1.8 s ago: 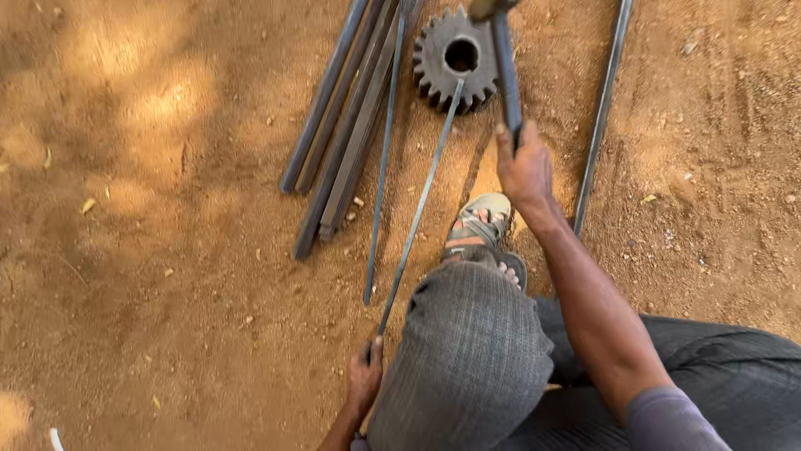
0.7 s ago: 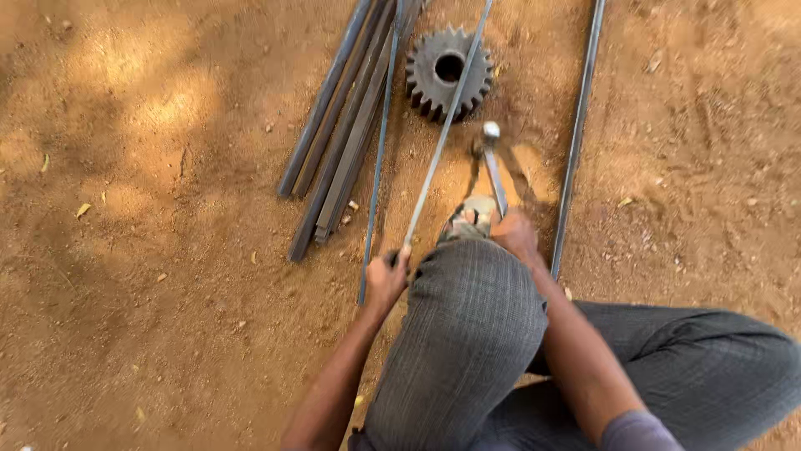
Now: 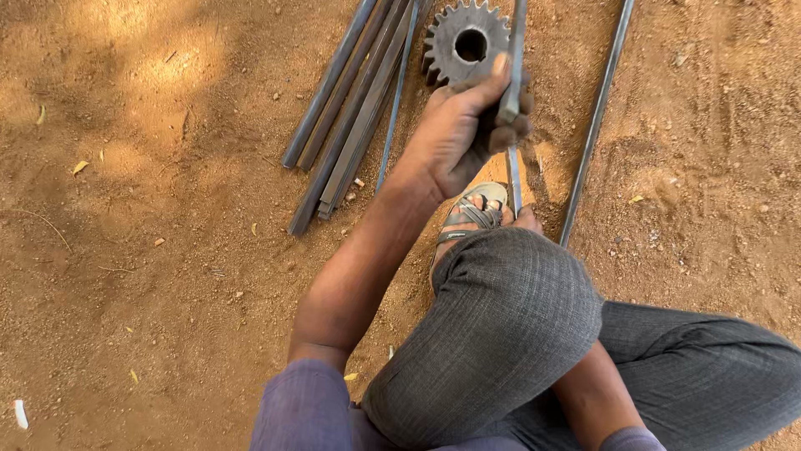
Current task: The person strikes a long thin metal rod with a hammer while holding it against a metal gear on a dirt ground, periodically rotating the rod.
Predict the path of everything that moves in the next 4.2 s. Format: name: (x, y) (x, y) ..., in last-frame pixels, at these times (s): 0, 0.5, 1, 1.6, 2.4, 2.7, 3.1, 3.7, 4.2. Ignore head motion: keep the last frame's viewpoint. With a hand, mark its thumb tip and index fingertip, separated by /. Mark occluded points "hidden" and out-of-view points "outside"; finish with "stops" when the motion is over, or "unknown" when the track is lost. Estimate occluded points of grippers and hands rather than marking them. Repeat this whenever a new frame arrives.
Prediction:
metal-handled hammer: (513, 169) (515, 183) (514, 173) (608, 49) (508, 112) (513, 125) (511, 150) (506, 116) (547, 53)
long thin square metal rod: (517, 50) (524, 60) (486, 85) (456, 109) (471, 88) (500, 46) (515, 47) (466, 81) (442, 128)
left hand: (502, 78)/(521, 86) (510, 57)/(541, 85) (482, 115)/(485, 142) (424, 192)/(417, 222) (449, 170)/(443, 200) (484, 50)/(503, 89) (501, 17)/(524, 51) (444, 133)/(458, 141) (393, 257)/(388, 248)
right hand: (504, 213)/(515, 222) (505, 212)/(517, 223) (503, 215)/(512, 223) (545, 115)/(548, 117) (500, 163)/(508, 172) (499, 169)/(511, 174) (499, 179)/(511, 174) (499, 170)/(506, 175) (512, 125)/(516, 131)

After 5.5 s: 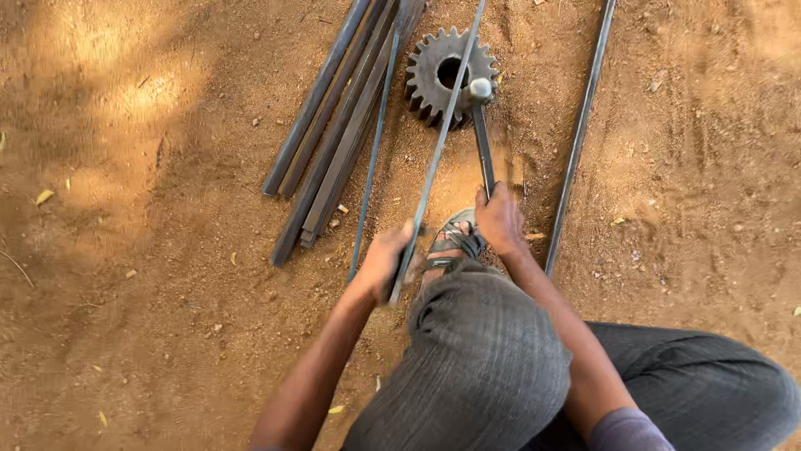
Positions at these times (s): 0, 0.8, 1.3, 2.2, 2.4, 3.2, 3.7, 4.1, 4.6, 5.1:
metal-handled hammer: (482, 140) (493, 189) (515, 203) (539, 88) (475, 101) (501, 90) (491, 87) (493, 84) (488, 136) (550, 81)
long thin square metal rod: (444, 132) (499, 97) (490, 100) (432, 139) (427, 142) (477, 100) (496, 95) (498, 99) (443, 131) (439, 127)
left hand: (409, 222)/(429, 234) (482, 94)/(525, 131) (468, 98)/(519, 136) (386, 253)/(382, 238) (386, 250)/(381, 235) (462, 108)/(502, 135) (474, 85)/(525, 105) (476, 86)/(524, 97) (417, 212)/(421, 217) (411, 208)/(413, 232)
right hand: (480, 193)/(493, 195) (476, 204)/(490, 192) (506, 219)/(522, 221) (501, 145)/(504, 147) (473, 149)/(483, 158) (485, 194)/(498, 180) (484, 204)/(503, 187) (481, 201)/(499, 183) (484, 185)/(490, 193) (507, 134)/(510, 136)

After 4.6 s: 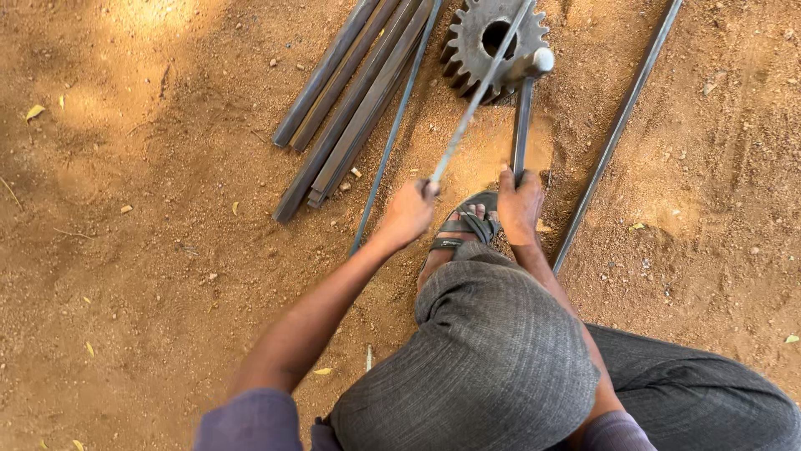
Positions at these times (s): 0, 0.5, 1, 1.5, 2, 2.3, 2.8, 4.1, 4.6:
metal-handled hammer: (522, 115) (610, 63) (537, 103) (540, 116) (524, 154) (523, 163) (527, 111) (530, 103) (525, 158)
long thin square metal rod: (476, 103) (472, 97) (476, 90) (539, 69) (567, 58) (570, 60) (482, 102) (496, 90) (557, 63)
left hand: (434, 186)/(437, 192) (427, 180)/(425, 206) (434, 178)/(432, 197) (536, 64)/(554, 85) (550, 31)/(585, 45) (554, 26)/(588, 47) (453, 170)/(452, 179) (482, 152)/(474, 175) (545, 36)/(580, 54)
right hand: (507, 168)/(512, 177) (549, 116)/(550, 118) (517, 161)/(524, 166) (513, 163)/(522, 171) (510, 170)/(518, 174) (510, 171)/(517, 176) (511, 169)/(515, 178) (516, 164)/(515, 171) (513, 162)/(521, 170)

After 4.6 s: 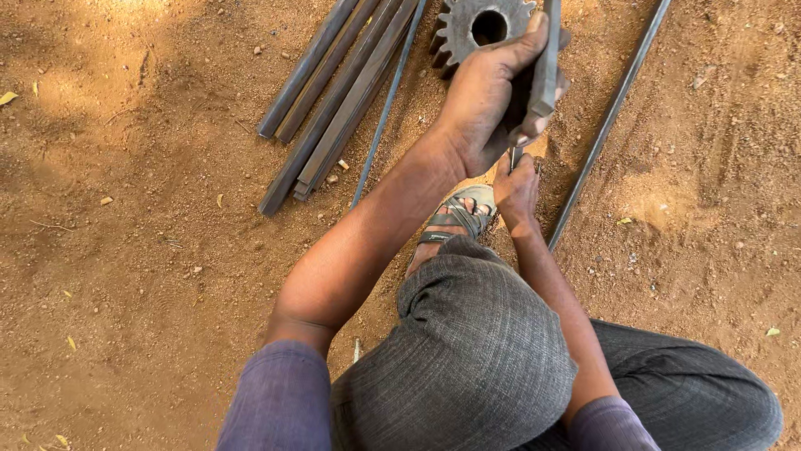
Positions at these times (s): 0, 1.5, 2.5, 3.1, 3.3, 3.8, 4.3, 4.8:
metal-handled hammer: (516, 150) (517, 151) (524, 101) (524, 99) (522, 101) (523, 93) (608, 61) (567, 51)
long thin square metal rod: (548, 50) (571, 42) (425, 83) (239, 28) stops
long thin square metal rod: (388, 103) (388, 103) (388, 103) (388, 103) (407, 80) (486, 97) (445, 183) (437, 189)
left hand: (535, 20)/(571, 40) (554, 24)/(577, 69) (373, 182)/(370, 196) (371, 207)/(345, 201) (358, 195)/(348, 189) (338, 236)/(337, 253) (340, 291)/(331, 309) (338, 293)/(329, 309)
right hand: (504, 154)/(512, 162) (504, 160)/(509, 166) (507, 157)/(511, 164) (506, 153)/(514, 159) (504, 162)/(510, 167) (506, 151)/(506, 163) (549, 127)/(546, 134) (526, 128)/(526, 149)

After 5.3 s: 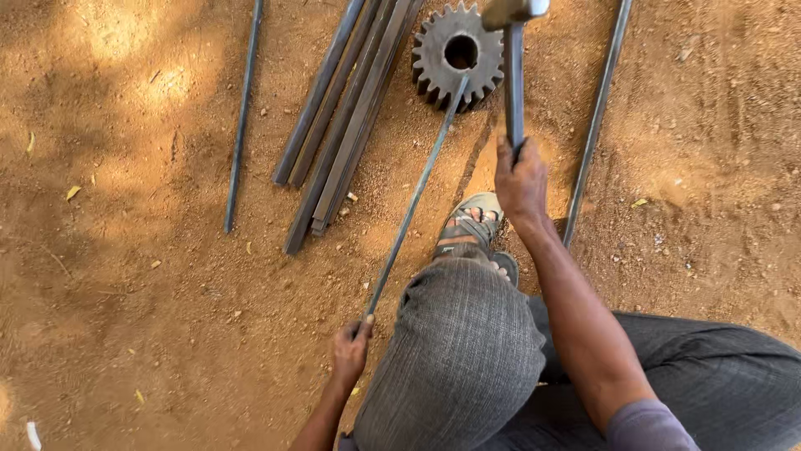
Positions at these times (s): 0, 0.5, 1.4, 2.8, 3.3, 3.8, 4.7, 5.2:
metal-handled hammer: (514, 75) (499, 116) (497, 172) (594, 44) (520, 40) (512, 101) hidden hidden
long thin square metal rod: (412, 207) (419, 181) (481, 64) (442, 117) (440, 115) (449, 120) (510, 65) (517, 62)
left hand: (369, 320)/(371, 333) (391, 261)/(395, 274) (454, 70)/(499, 74) (421, 209)/(425, 234) (418, 217)/(422, 245) (425, 212)/(429, 238) (489, 27)/(516, 50) (499, 25)/(529, 47)
right hand: (502, 149)/(505, 163) (499, 170)/(508, 181) (490, 201)/(500, 211) (528, 115)/(531, 119) (494, 110)/(502, 116) (503, 153)/(514, 159) (482, 171)/(503, 158) (486, 169)/(504, 172)

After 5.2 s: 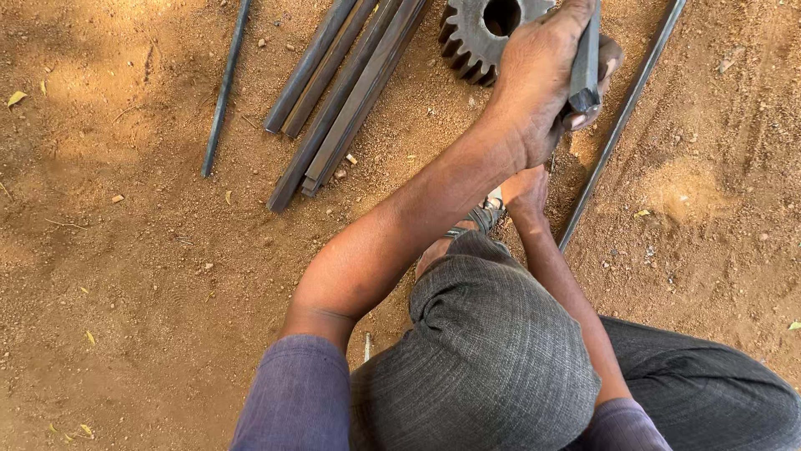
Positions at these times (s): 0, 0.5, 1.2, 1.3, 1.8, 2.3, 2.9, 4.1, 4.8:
metal-handled hammer: hidden hidden (535, 91) (534, 91) (610, 34) (551, 23) (537, 77) (528, 141) (577, 45)
long thin square metal rod: (588, 48) (578, 54) (497, 81) (473, 83) (464, 103) (463, 103) (463, 100) (557, 62) (474, 97)
left hand: outside/(612, 33) (574, 5)/(626, 20) (487, 111)/(470, 134) (436, 146)/(428, 157) (409, 203)/(407, 233) (409, 216)/(406, 245) (399, 229)/(398, 257) outside/(575, 55) (427, 200)/(421, 221)
right hand: (502, 157)/(518, 163) (500, 161)/(518, 160) (515, 153)/(523, 159) (514, 152)/(521, 159) (549, 106)/(550, 119) (528, 95)/(533, 109) (523, 138)/(524, 147) (510, 151)/(523, 157) (536, 118)/(537, 131)

